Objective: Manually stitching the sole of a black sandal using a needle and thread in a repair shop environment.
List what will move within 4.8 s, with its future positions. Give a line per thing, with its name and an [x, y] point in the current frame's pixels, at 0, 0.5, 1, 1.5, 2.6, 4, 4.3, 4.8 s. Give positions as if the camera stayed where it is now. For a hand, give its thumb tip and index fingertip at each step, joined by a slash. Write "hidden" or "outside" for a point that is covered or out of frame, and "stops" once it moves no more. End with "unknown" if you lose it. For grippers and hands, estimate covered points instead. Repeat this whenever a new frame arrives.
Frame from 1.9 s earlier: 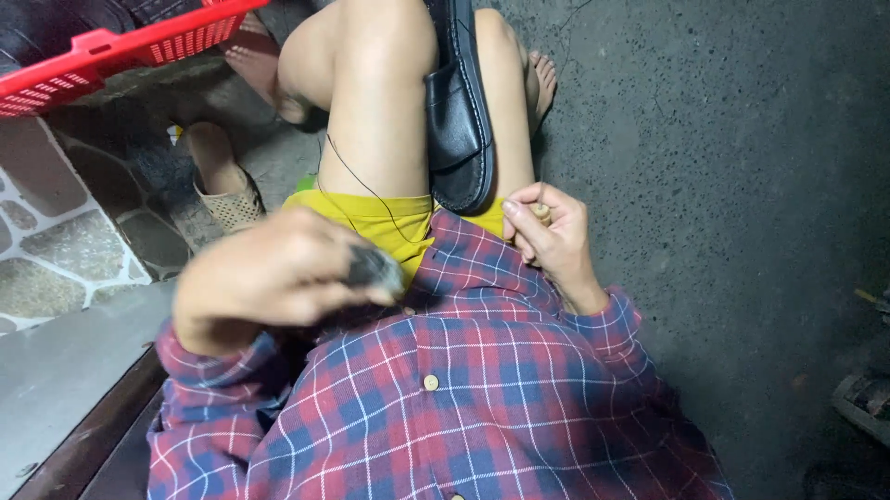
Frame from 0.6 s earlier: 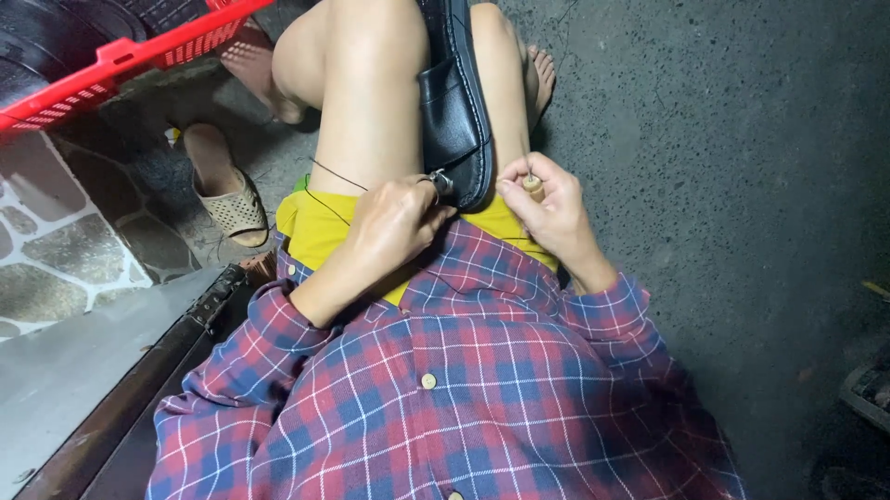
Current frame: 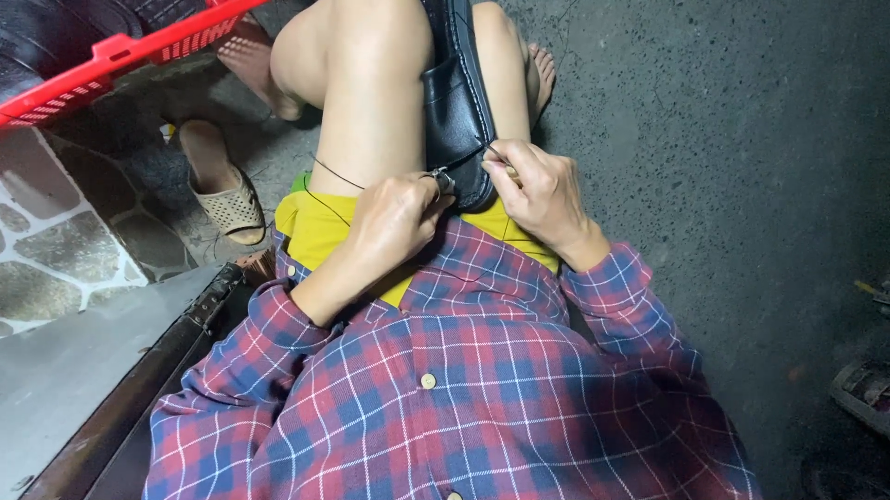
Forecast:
black leather sandal: [458, 107] [458, 107] [458, 107] [458, 107] [458, 107] [449, 93] stops
wooden-handled stitching awl: [509, 168] [538, 208] [545, 203] [539, 194] [550, 201] [523, 203] [523, 195] [516, 203]
black thread: [338, 176] [339, 176] [336, 176] [392, 236] [406, 227] [342, 132] [342, 132] [344, 140]
left hand: [443, 207]/[427, 211] [437, 206]/[425, 210] [434, 210]/[426, 211] [470, 118]/[471, 128] [456, 179]/[452, 181] [464, 201]/[476, 150] [466, 200]/[472, 156] [451, 197]/[435, 192]
right hand: [490, 159]/[486, 156] [524, 205]/[515, 198] [522, 200]/[512, 196] [510, 200]/[504, 192] [540, 202]/[522, 180] [515, 214]/[483, 191] [512, 202]/[482, 188] [500, 208]/[479, 197]

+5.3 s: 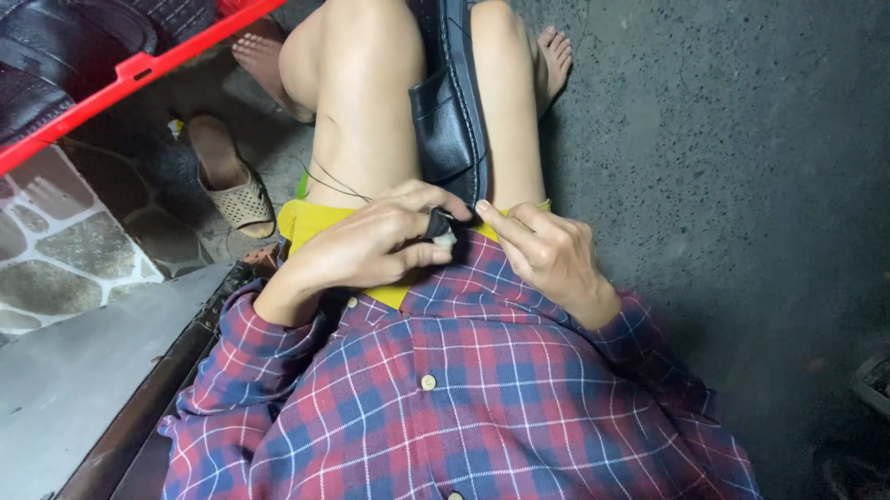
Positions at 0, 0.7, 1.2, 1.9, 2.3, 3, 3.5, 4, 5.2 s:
wooden-handled stitching awl: [517, 222] [517, 220] [560, 241] [558, 246] [555, 241] [545, 241] [530, 233] [550, 225] [534, 225]
black thread: [342, 186] [355, 189] [352, 200] [455, 203] [450, 203] [357, 199] [369, 197] [408, 200] [375, 209]
left hand: [448, 253]/[442, 247] [459, 208]/[457, 192] [469, 205]/[462, 178] [411, 212]/[411, 191] [403, 214]/[403, 200] [426, 258]/[427, 237] [422, 240]/[422, 238] [396, 204]/[383, 204] [264, 133]/[303, 122]
right hand: [503, 226]/[481, 211] [504, 223]/[481, 210] [574, 253]/[532, 229] [554, 245]/[542, 233] [548, 240]/[536, 229] [513, 242]/[521, 227] [497, 235]/[504, 217] [522, 225]/[527, 208] [510, 221]/[515, 210]

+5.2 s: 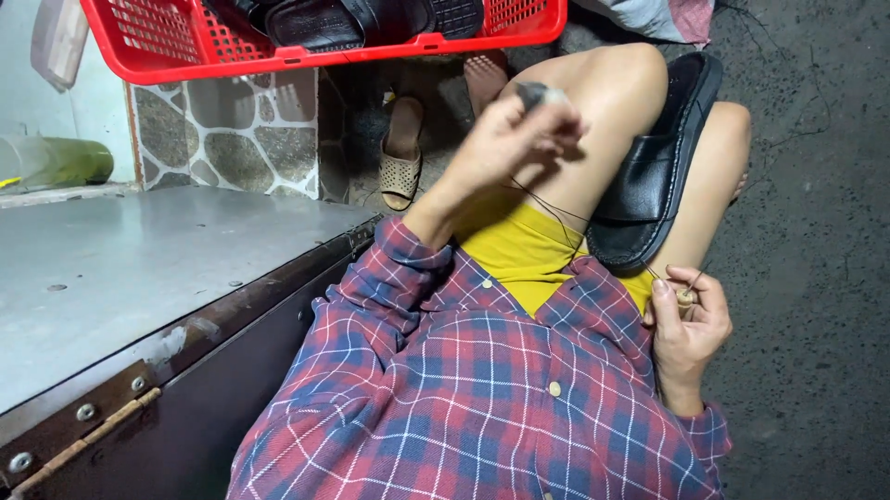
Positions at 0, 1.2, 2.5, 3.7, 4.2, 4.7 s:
wooden-handled stitching awl: [684, 293] [687, 296] [653, 303] [689, 286] stops
black thread: [553, 210] [524, 183] [539, 205] [513, 190] [514, 190] [522, 192]
left hand: [546, 102]/[568, 110] [610, 246]/[606, 235] [612, 301]/[612, 266] [585, 242]/[578, 235] [584, 241]/[577, 234] [601, 258]/[595, 252]
right hand: [661, 279]/[671, 272] [657, 285]/[664, 278] [617, 287]/[623, 280] [659, 268]/[664, 262] stops

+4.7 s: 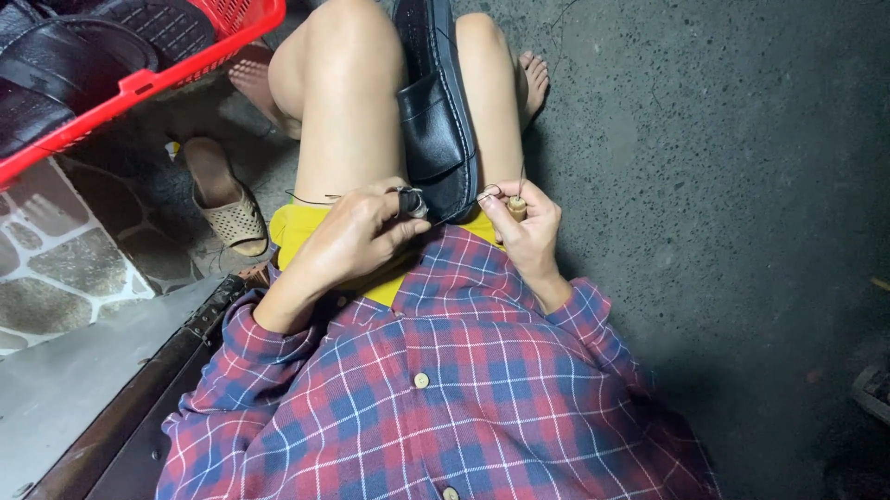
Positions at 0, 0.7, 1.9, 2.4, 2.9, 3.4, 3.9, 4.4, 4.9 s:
wooden-handled stitching awl: [517, 204] [525, 209] [497, 250] [494, 230] [719, 183] [504, 201] [514, 201] [510, 208] [533, 198]
black thread: [318, 200] [328, 189] [352, 191] [354, 191] [345, 187] [335, 197] [353, 132] [320, 147] [367, 144]
left hand: [423, 226]/[418, 221] [437, 204]/[438, 188] [462, 226]/[456, 236] [444, 210]/[444, 216] [437, 204]/[431, 198] [430, 224]/[424, 221] [512, 65]/[504, 87] [455, 53]/[458, 83] [320, 80]/[330, 106]
right hand: [486, 201]/[486, 194] [489, 208]/[495, 201] [463, 240]/[463, 238] [493, 234]/[480, 222] [741, 148]/[744, 127] [479, 199]/[479, 192] [478, 206]/[474, 203] [474, 217]/[473, 221] [520, 199]/[502, 165]

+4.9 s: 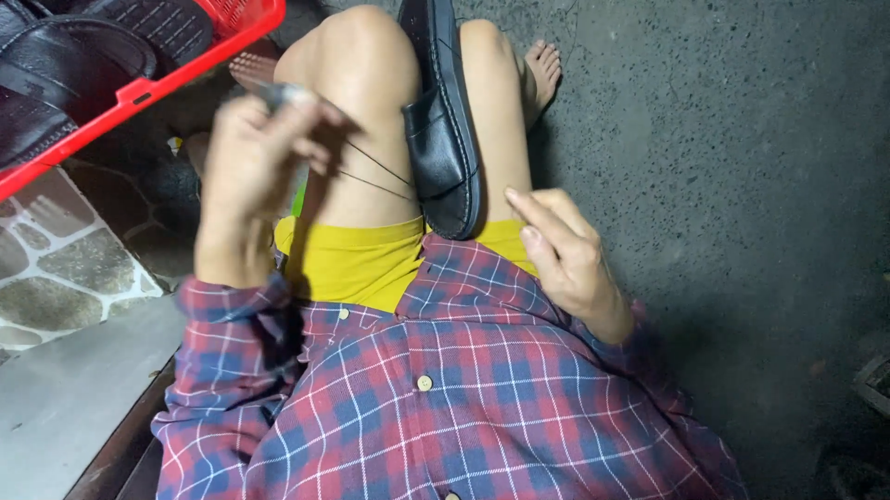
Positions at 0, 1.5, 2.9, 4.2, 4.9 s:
wooden-handled stitching awl: [542, 229] [521, 226] [513, 225] [506, 241] [527, 243]
black thread: [373, 164] [353, 143] [353, 143] [343, 196] [347, 206]
left hand: [325, 107]/[336, 131] [464, 230]/[466, 181] [471, 229]/[468, 172] [449, 232]/[443, 233] [459, 222]/[459, 189]
right hand: [529, 230]/[511, 194] [520, 233]/[477, 211] [501, 229]/[472, 216] [494, 241]/[472, 228] [532, 255]/[495, 230]

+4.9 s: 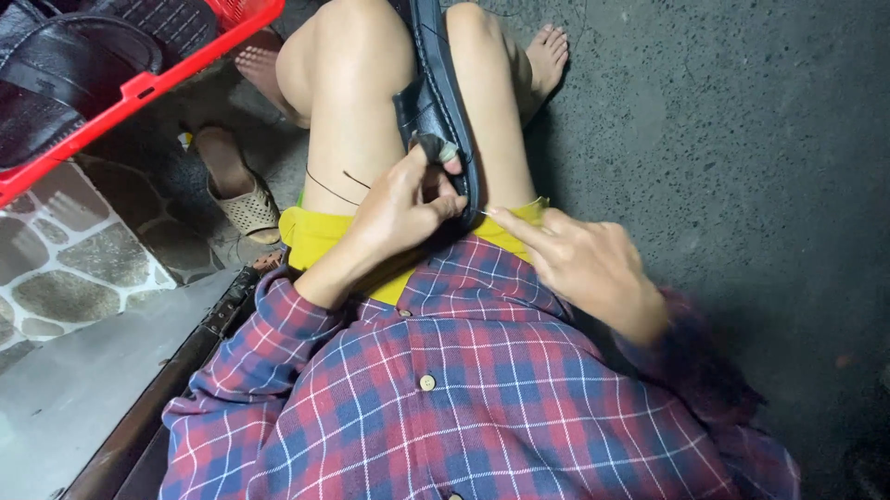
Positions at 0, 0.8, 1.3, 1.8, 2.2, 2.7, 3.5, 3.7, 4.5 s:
wooden-handled stitching awl: [526, 226] [548, 247] [538, 231] [530, 224] [537, 239] [507, 234] [527, 194] [526, 191] [516, 192]
black thread: [341, 192] [495, 221] [494, 221] [329, 190] [494, 218] [314, 205] [453, 174] [452, 174] [426, 202]
left hand: [456, 207]/[456, 173] [426, 204]/[414, 188] [427, 205]/[409, 194] [426, 221]/[416, 220] [423, 208]/[413, 204] [410, 213]/[407, 199] [395, 232]/[396, 227] [394, 229]/[394, 224] [380, 213]/[375, 215]
right hand: [531, 239]/[492, 214] [535, 245]/[521, 238] [515, 239]/[519, 224] [497, 225]/[499, 221] [494, 222]/[510, 207] [476, 220]/[474, 221] [498, 187]/[500, 189] [498, 185]/[499, 186] [485, 186]/[486, 185]

